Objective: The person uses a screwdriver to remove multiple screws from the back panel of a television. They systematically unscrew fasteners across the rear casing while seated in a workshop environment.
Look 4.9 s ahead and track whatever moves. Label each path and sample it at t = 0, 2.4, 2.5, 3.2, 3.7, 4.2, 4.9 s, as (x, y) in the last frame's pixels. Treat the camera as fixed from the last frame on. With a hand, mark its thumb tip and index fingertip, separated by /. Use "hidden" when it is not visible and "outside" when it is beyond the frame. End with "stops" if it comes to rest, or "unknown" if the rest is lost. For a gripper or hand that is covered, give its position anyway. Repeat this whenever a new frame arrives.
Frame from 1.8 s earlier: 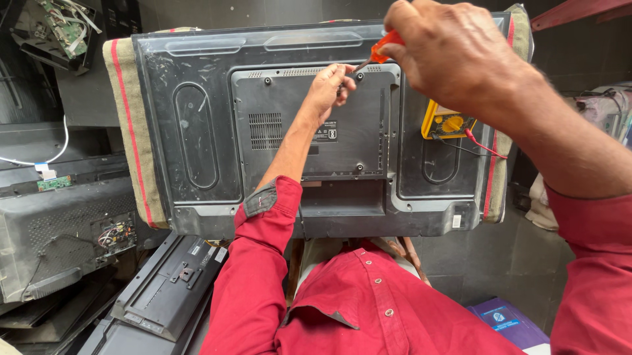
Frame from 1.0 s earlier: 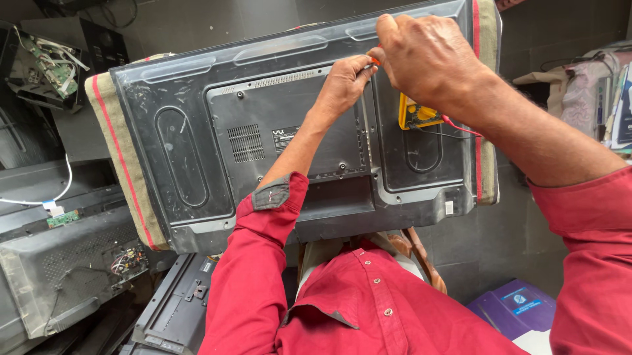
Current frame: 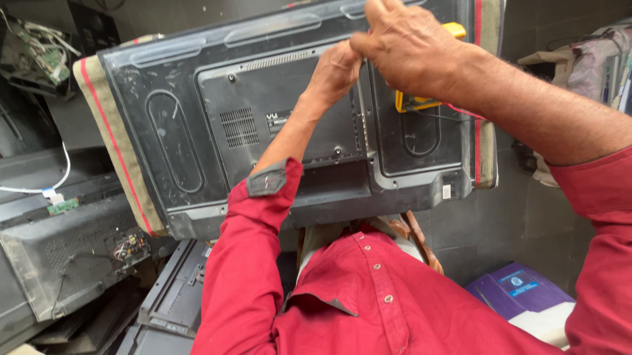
orange-handled screwdriver: hidden hidden hidden hidden hidden (372, 23) (387, 30)
left hand: (364, 48)/(365, 47) (374, 39)/(372, 41) (378, 37)/(372, 45) (379, 34)/(373, 37) (380, 35)/(381, 34) (372, 34)/(371, 34) (361, 45)/(363, 48)
right hand: (376, 56)/(370, 41) (390, 49)/(387, 46) (389, 54)/(386, 49) (383, 49)/(368, 32) (370, 44)/(379, 26) (354, 24)/outside (357, 14)/(370, 9)

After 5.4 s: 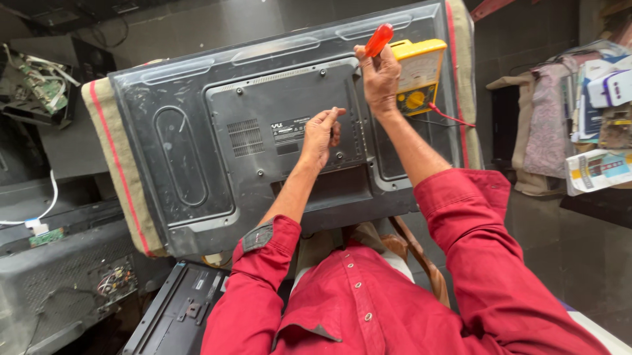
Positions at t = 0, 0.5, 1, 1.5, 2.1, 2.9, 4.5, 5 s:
orange-handled screwdriver: (376, 44) (419, 60) (437, 138) (406, 161) (394, 172) (406, 186) (392, 121) (386, 126)
left hand: (338, 105)/(346, 110) (338, 108)/(351, 108) (361, 136)/(368, 141) (348, 147)/(355, 151) (379, 169)/(382, 157) (389, 181)/(384, 174) (392, 131)/(375, 130) (382, 133)/(374, 134)
right hand: (354, 35)/(357, 27) (391, 64)/(383, 52) (411, 138)/(400, 132) (389, 158)/(384, 153) (377, 166)/(382, 162) (402, 200)/(420, 190) unknown

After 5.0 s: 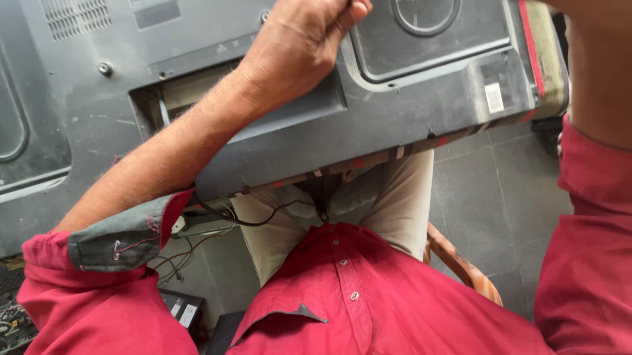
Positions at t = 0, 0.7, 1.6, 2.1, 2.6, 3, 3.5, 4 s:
orange-handled screwdriver: outside outside outside outside (459, 54) (497, 33) (497, 82) (517, 63)
left hand: (362, 9)/(351, 24) (367, 22)/(339, 37) (357, 56)/(362, 39) (348, 63)/(351, 38) (362, 72)/(359, 77) (366, 48)/(365, 79) (401, 92)/(414, 74) (423, 99)/(431, 94)

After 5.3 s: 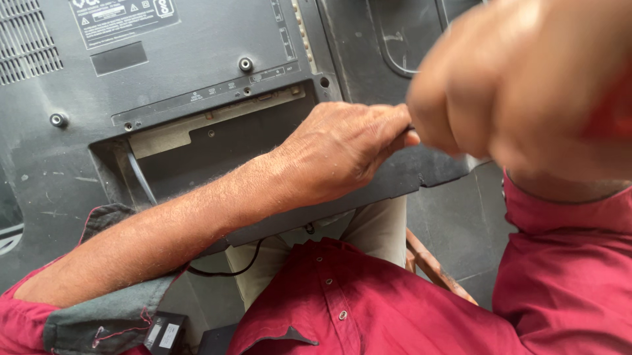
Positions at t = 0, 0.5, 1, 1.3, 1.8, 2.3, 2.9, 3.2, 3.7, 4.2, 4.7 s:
orange-handled screwdriver: (607, 113) (449, 85) (427, 95) (447, 71) (446, 58) (450, 55) (453, 50) (453, 51) (523, 30) (560, 48) (578, 33)
left hand: (411, 141)/(405, 128) (417, 129)/(391, 119) (418, 120)/(395, 113) (415, 113)/(398, 110) (410, 111)/(410, 110) (415, 112)/(414, 112) (409, 113)/(402, 112) (417, 115)/(412, 100) (412, 93)/(408, 93) (449, 54)/(441, 80) (492, 83)/(487, 76)
right hand: (572, 93)/(492, 102) (456, 110)/(457, 94) (432, 50)/(437, 57) (492, 72)/(459, 60) (416, 96)/(408, 77) (423, 96)/(420, 77) (419, 87)/(416, 68) (425, 80)/(425, 66) (539, 35)/(520, 22) (608, 39)/(591, 29) (572, 53)/(557, 39)

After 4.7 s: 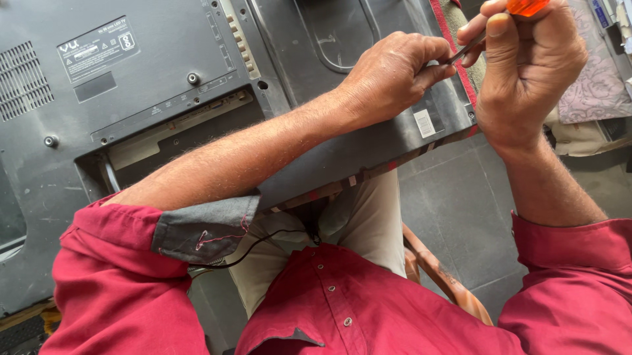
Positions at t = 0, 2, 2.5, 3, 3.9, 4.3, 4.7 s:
orange-handled screwdriver: (513, 12) (491, 16) (478, 25) (474, 22) (469, 40) (517, 11) outside
left hand: (450, 72)/(447, 67) (480, 49)/(466, 45) (475, 52)/(456, 55) (478, 47)/(447, 57) (472, 61)/(449, 66) (473, 62)/(449, 67) (467, 59)/(453, 62)

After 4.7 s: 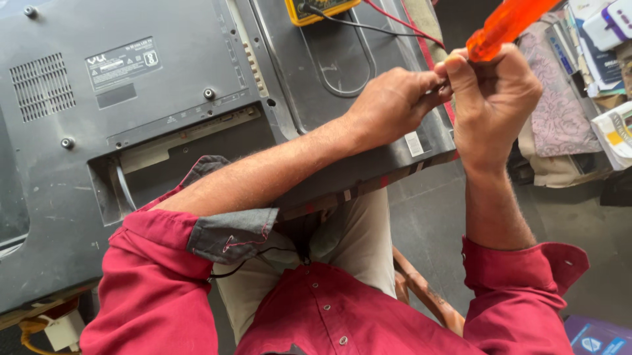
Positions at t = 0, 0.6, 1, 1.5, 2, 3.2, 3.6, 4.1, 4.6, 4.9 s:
orange-handled screwdriver: (489, 39) (471, 34) (483, 40) (444, 72) (457, 77) (514, 87) (527, 90) (514, 107) (530, 103) (519, 98)
left hand: (451, 93)/(438, 95) (435, 95)/(434, 87) (437, 96)/(434, 92) (445, 85)/(447, 82) (431, 106)/(431, 91) (466, 120)/(457, 121) (480, 126)/(466, 123) (487, 127)/(470, 123) (502, 126)/(484, 121) (496, 125)/(470, 123)
right hand: (451, 51)/(458, 57) (443, 66)/(438, 64) (447, 63)/(440, 59) (460, 55)/(454, 58) (487, 53)/(466, 52) (489, 95)/(481, 98) (537, 93)/(529, 100) (564, 72)/(543, 91) (597, 76)/(559, 100) (584, 77)/(546, 106)

